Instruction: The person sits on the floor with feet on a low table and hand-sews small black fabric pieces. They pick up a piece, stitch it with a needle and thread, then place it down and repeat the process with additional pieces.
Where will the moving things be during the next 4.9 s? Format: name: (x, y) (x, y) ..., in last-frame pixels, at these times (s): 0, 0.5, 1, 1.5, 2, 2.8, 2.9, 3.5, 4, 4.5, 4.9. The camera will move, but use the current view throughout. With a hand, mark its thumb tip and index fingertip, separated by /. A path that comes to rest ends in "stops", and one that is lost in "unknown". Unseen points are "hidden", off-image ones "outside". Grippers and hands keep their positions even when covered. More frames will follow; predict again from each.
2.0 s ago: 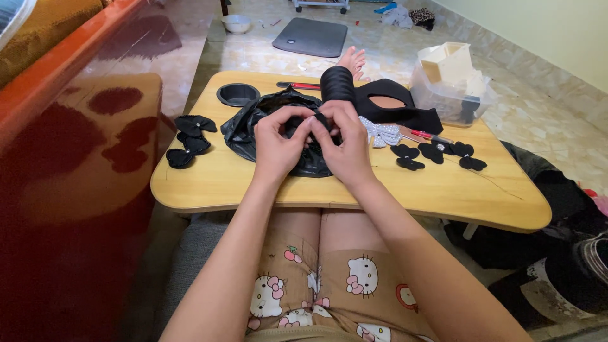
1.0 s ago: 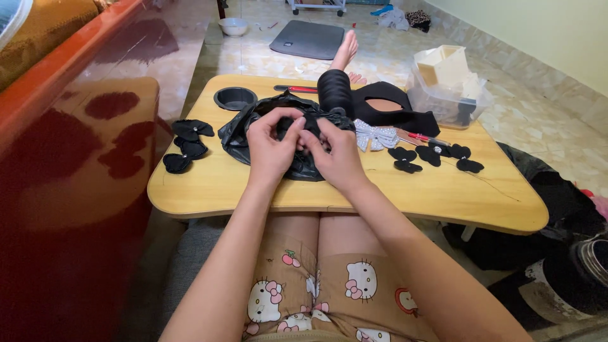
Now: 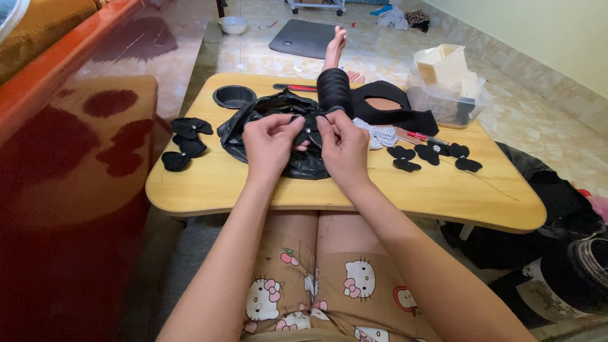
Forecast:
black fabric bow with rhinestone: (308, 130) (319, 120) (325, 118) (318, 125) (313, 135) (329, 126) (328, 126) (317, 132) (315, 132) (324, 124) (316, 132)
sewing needle with thread: (300, 120) (296, 112) (293, 115) (294, 128) (300, 136) (301, 126) (299, 134) hidden hidden hidden (309, 139)
left hand: (302, 119)/(300, 117) (298, 108)/(297, 117) (288, 112)/(293, 126) (294, 134)/(291, 124) (303, 137)/(302, 141) (303, 124)/(303, 140) (298, 129)/(302, 139) (298, 134)/(301, 136) (293, 130)/(290, 140) (279, 132)/(277, 137) (310, 141)/(308, 136)
right hand: (322, 117)/(320, 130) (342, 109)/(333, 123) (350, 107)/(339, 120) (338, 112)/(330, 126) (303, 125)/(305, 132) (333, 112)/(328, 131) (335, 114)/(328, 131) (323, 118)/(319, 134) (321, 119)/(317, 134) (336, 113)/(328, 129) (325, 119)/(319, 135)

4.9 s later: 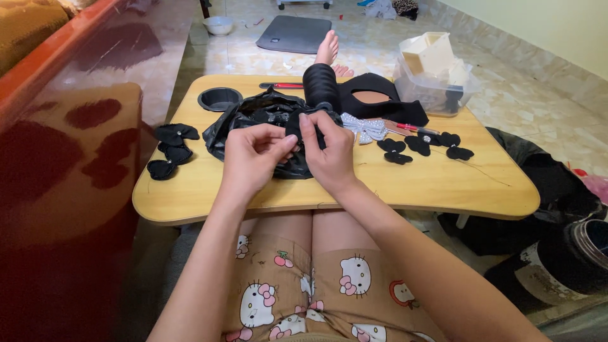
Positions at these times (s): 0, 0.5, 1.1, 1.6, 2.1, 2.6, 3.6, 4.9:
sewing needle with thread: (294, 138) (280, 138) (261, 137) (273, 135) (290, 141) (277, 139) (291, 137) hidden
left hand: (295, 140)/(293, 134) (297, 142)/(291, 149) (261, 135)/(260, 140) (270, 140)/(271, 134) (291, 143)/(290, 138) (276, 141)/(277, 138) (292, 139)/(285, 134) (289, 137)/(285, 127)

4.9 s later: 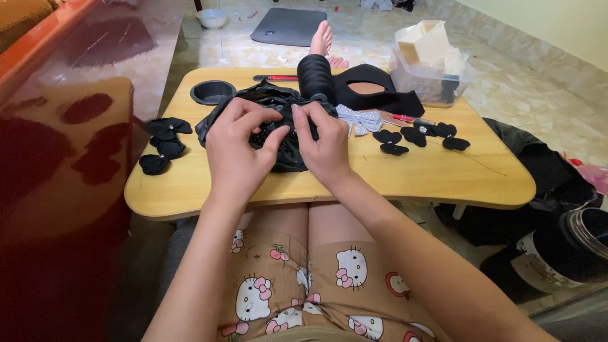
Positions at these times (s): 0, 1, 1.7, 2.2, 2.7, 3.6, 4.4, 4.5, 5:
sewing needle with thread: hidden hidden (270, 117) (273, 122) (264, 114) (276, 122) (271, 123) (272, 123) (239, 118)
left hand: (283, 127)/(279, 118) (272, 130)/(265, 118) (268, 117)/(265, 121) (269, 124)/(270, 121) (259, 114)/(261, 114) (272, 120)/(273, 122) (268, 123)/(269, 125) (271, 125)/(271, 126) (235, 120)/(232, 118)
right hand: (298, 107)/(295, 124) (298, 108)/(296, 126) (301, 106)/(298, 123) (284, 118)/(288, 120) (292, 109)/(283, 114) (284, 117)/(279, 118) (287, 115)/(278, 119) (288, 115)/(280, 119) (284, 113)/(278, 112)

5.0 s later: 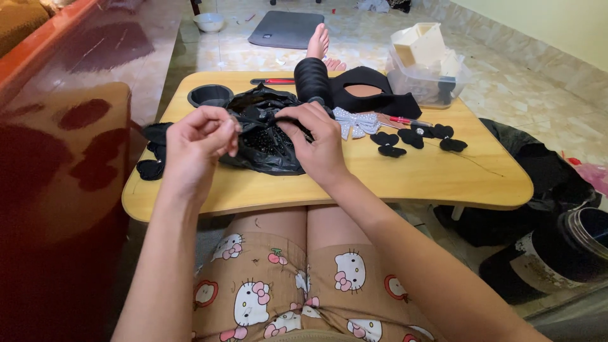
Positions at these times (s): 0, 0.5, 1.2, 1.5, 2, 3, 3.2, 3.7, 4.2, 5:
black fabric bow with rhinestone: (286, 123) (281, 123) (279, 145) (276, 143) (273, 140) (276, 153) (272, 152) (272, 143) (269, 142) (261, 137)
sewing needle with thread: (236, 122) (252, 127) (270, 128) (264, 126) (228, 125) (272, 134) (264, 129) (216, 110) (253, 119) (270, 132)
left hand: (232, 124)/(229, 122) (254, 131)/(244, 128) (267, 127)/(264, 125) (260, 124)/(257, 133) (223, 128)/(217, 124) (269, 133)/(267, 126) (260, 128)/(258, 129) (212, 107)/(227, 139) (251, 120)/(258, 128) (243, 113)/(247, 122)
right hand: (281, 117)/(274, 116) (278, 125)/(281, 129) (266, 145)/(276, 146) (267, 144)/(276, 147) (270, 140)/(281, 150) (267, 149)/(277, 159) (265, 148)/(276, 160) (267, 143)/(279, 157) (267, 143)/(275, 145) (272, 133)/(277, 142)

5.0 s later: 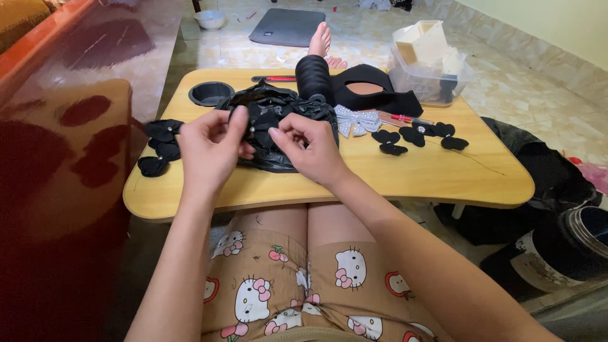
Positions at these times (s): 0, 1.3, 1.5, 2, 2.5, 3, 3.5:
black fabric bow with rhinestone: (260, 135) (252, 140) (250, 138) (253, 141) (254, 142) (254, 138) (248, 128)
sewing needle with thread: (270, 130) (269, 130) (280, 119) (273, 131) (272, 134) (285, 116) (277, 125)
left hand: (243, 111)/(247, 120) (265, 133)/(260, 136) (261, 135)/(257, 136) (264, 140)/(261, 139) (263, 142)/(263, 141) (257, 136)/(258, 132) (253, 135)/(253, 126)
right hand: (272, 131)/(276, 141) (272, 132)/(272, 133) (283, 119)/(279, 130) (276, 128)/(275, 134) (274, 134)/(272, 139) (287, 122)/(285, 125) (282, 125)/(277, 128)

